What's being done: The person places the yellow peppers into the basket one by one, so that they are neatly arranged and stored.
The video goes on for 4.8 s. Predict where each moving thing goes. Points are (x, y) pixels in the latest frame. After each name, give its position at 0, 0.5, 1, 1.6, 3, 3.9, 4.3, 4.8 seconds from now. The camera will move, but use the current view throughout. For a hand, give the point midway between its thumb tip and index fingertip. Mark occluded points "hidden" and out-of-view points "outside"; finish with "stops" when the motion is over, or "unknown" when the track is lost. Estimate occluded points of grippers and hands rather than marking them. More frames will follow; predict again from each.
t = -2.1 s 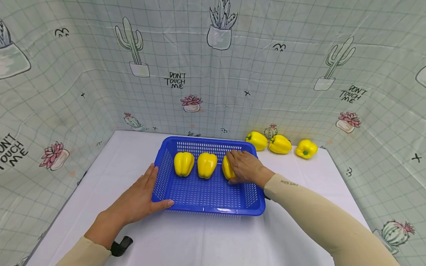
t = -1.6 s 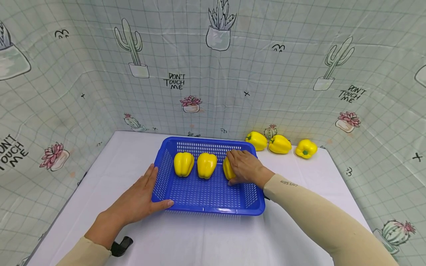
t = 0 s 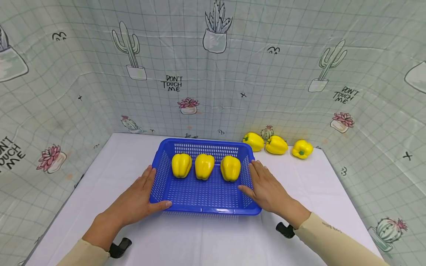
yellow bell pepper: (254, 142) (254, 142) (254, 142) (254, 142) (252, 141) (262, 155) (277, 163) (282, 170)

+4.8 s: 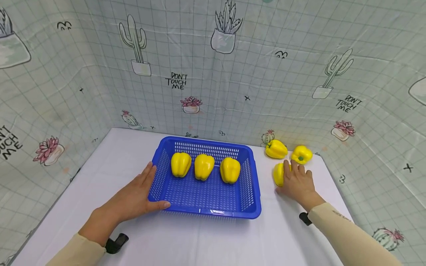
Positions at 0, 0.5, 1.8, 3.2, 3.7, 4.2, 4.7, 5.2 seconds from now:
yellow bell pepper: (282, 174) (281, 176) (279, 168) (240, 153) (215, 157) (193, 165) (176, 175) (172, 183)
right hand: (281, 175) (278, 174) (280, 169) (242, 155) (217, 158) (194, 165) (178, 174) (173, 182)

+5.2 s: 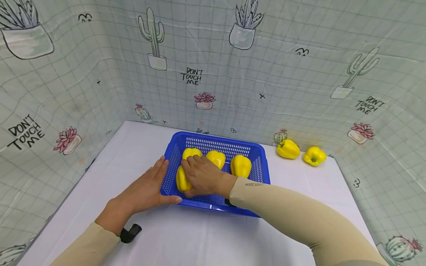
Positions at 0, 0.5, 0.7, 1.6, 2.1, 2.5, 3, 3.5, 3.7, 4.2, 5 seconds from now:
right hand: (185, 178) (181, 183) (180, 183) (178, 180) (178, 179) (179, 176) (187, 167) (206, 153) (218, 148) (253, 139) (284, 147)

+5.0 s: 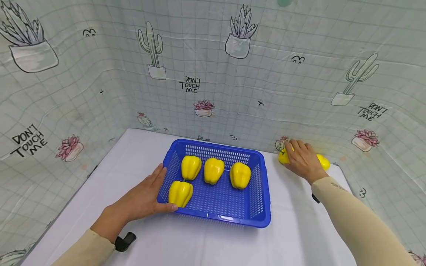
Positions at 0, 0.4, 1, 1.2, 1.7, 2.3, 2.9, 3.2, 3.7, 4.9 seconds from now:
yellow bell pepper: (288, 156) (286, 157) (286, 157) (286, 159) (289, 166) (290, 169) (291, 173) (291, 172) (291, 171) (288, 165)
right hand: (285, 153) (284, 154) (285, 155) (286, 157) (286, 165) (287, 168) (291, 172) (290, 170) (289, 170) (287, 165)

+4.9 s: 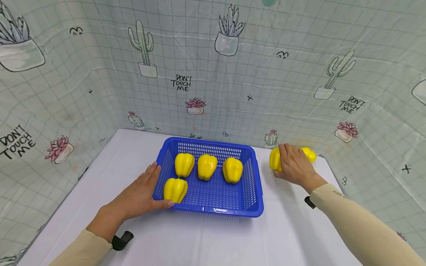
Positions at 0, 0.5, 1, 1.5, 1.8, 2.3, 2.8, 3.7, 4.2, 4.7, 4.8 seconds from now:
yellow bell pepper: (278, 159) (272, 158) (259, 155) (239, 158) (226, 163) (210, 174) (202, 183) (201, 189) (203, 191) stops
right hand: (277, 159) (273, 157) (259, 154) (240, 156) (227, 163) (210, 175) (201, 182) (199, 188) (198, 187) stops

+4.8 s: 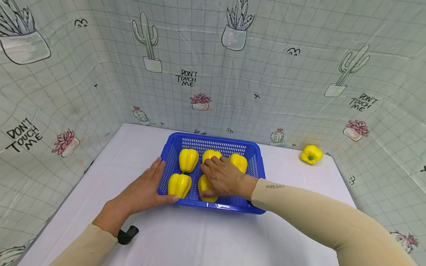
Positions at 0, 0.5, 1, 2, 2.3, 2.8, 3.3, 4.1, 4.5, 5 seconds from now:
right hand: (203, 181) (205, 177) (207, 174) (226, 159) (238, 153) (259, 148) (277, 146) (299, 149) (306, 150) (311, 154)

